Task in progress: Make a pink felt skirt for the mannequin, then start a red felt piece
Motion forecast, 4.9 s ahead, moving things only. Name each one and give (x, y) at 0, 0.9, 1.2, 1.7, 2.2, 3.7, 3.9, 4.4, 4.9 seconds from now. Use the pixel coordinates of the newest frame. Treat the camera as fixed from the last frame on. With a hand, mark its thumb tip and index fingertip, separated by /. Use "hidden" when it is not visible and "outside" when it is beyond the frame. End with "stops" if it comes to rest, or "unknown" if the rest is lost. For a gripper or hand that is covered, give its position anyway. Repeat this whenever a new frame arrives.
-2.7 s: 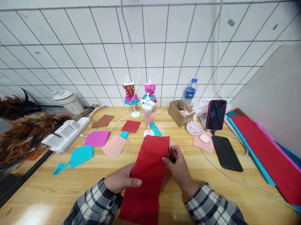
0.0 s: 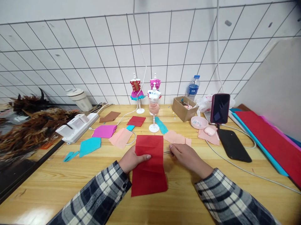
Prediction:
long red felt sheet: (150, 164) (151, 164) (149, 167) (150, 161) (151, 164) (154, 151) (153, 154) (152, 150) (151, 152)
small dark thread snips: (169, 153) (168, 153) (167, 156) (173, 147) (170, 144) (167, 156) (168, 155) (168, 160) (169, 158)
left hand: (152, 156)/(152, 144) (154, 156)/(155, 146) (146, 148)/(152, 147) (149, 155)/(151, 146) (151, 159)/(153, 151) (146, 153)/(152, 149) (143, 154)/(152, 153) (148, 155)/(150, 142) (148, 154)/(149, 142)
right hand: (171, 145)/(173, 156) (169, 147)/(171, 157) (166, 148)/(169, 159) (172, 139)/(164, 149) (170, 140)/(168, 150) (167, 151)/(172, 163) (166, 151)/(170, 162) (167, 151)/(174, 170) (170, 150)/(177, 166)

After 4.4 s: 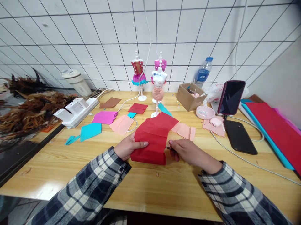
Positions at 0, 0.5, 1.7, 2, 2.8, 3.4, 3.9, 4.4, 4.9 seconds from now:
long red felt sheet: (153, 138) (152, 139) (154, 144) (154, 145) (154, 145) (154, 147) (154, 148) (154, 148) (155, 146)
left hand: (149, 143)/(152, 130) (150, 142)/(150, 130) (151, 136)/(154, 136) (150, 135)/(152, 138) (151, 135)/(153, 137) (151, 136)/(154, 138) stops
right hand: (169, 140)/(175, 158) (172, 139)/(179, 155) (169, 140)/(175, 160) (171, 140)/(178, 161) (171, 141)/(176, 155) (169, 141)/(171, 155) (168, 140)/(171, 154) (169, 141)/(172, 154) (170, 141)/(174, 153)

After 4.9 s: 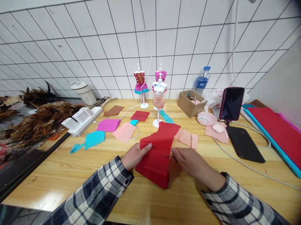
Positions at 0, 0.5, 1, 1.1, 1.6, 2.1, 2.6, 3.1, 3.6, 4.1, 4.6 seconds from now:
left hand: (153, 144)/(157, 148) (159, 158)/(160, 146) (158, 158)/(159, 145) (158, 158)/(159, 146) (158, 157)/(159, 145) (158, 156)/(159, 145) (158, 157)/(159, 146) (158, 157)/(159, 144) (157, 155)/(158, 144) stops
right hand: (172, 148)/(177, 161) (172, 149)/(175, 161) (171, 150)/(174, 163) (170, 150)/(173, 162) (173, 148)/(177, 162) (173, 149)/(177, 162) (171, 149)/(177, 164) (172, 149)/(176, 161) (174, 154)/(176, 164) (170, 154)/(169, 162) (169, 153)/(169, 162)

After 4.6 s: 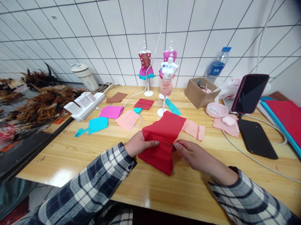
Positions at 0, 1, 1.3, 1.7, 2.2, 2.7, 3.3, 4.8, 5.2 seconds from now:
small dark thread snips: (171, 144) (169, 145) (170, 145) (170, 145) (170, 145) (170, 145) (167, 145) stops
left hand: (161, 143)/(163, 132) (161, 145)/(164, 134) (162, 144)/(164, 133) (162, 145)/(163, 134) (162, 145)/(164, 133) (162, 144)/(163, 133) (163, 146)/(164, 135) (165, 148)/(166, 138) (165, 149)/(166, 137)
right hand: (174, 142)/(173, 152) (171, 144)/(171, 152) (171, 144)/(169, 151) (171, 144)/(170, 152) (171, 143)/(178, 157) (171, 142)/(179, 156) (169, 143)/(172, 154) (167, 143)/(177, 156) (168, 144)/(168, 150)

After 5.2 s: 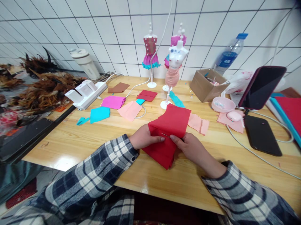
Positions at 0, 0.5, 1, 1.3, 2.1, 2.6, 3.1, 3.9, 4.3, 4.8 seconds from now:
left hand: (167, 140)/(169, 129) (165, 136)/(167, 129) (167, 138)/(168, 128) (168, 138)/(169, 128) (166, 134)/(170, 128) (168, 134)/(171, 129) (169, 138)/(171, 128) (168, 136)/(170, 126) stops
right hand: (170, 136)/(170, 142) (171, 134)/(179, 148) (170, 134)/(168, 138) (170, 134)/(167, 137) (172, 133)/(169, 136) (172, 134)/(168, 135) (171, 134)/(169, 138) (172, 134)/(168, 135) (172, 133)/(168, 135) (173, 133)/(172, 140)

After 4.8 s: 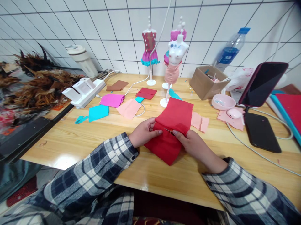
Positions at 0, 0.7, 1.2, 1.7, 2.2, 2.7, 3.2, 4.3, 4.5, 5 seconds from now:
left hand: (166, 132)/(167, 121) (166, 134)/(167, 121) (167, 133)/(169, 123) (169, 135)/(169, 121) (168, 131)/(169, 121) (165, 131)/(166, 122) (165, 135)/(166, 119) (168, 140)/(168, 125) stops
right hand: (173, 131)/(171, 138) (173, 130)/(173, 140) (172, 132)/(170, 135) (172, 131)/(170, 139) (172, 131)/(169, 136) (172, 130)/(168, 133) (172, 132)/(168, 130) (170, 135)/(168, 139) stops

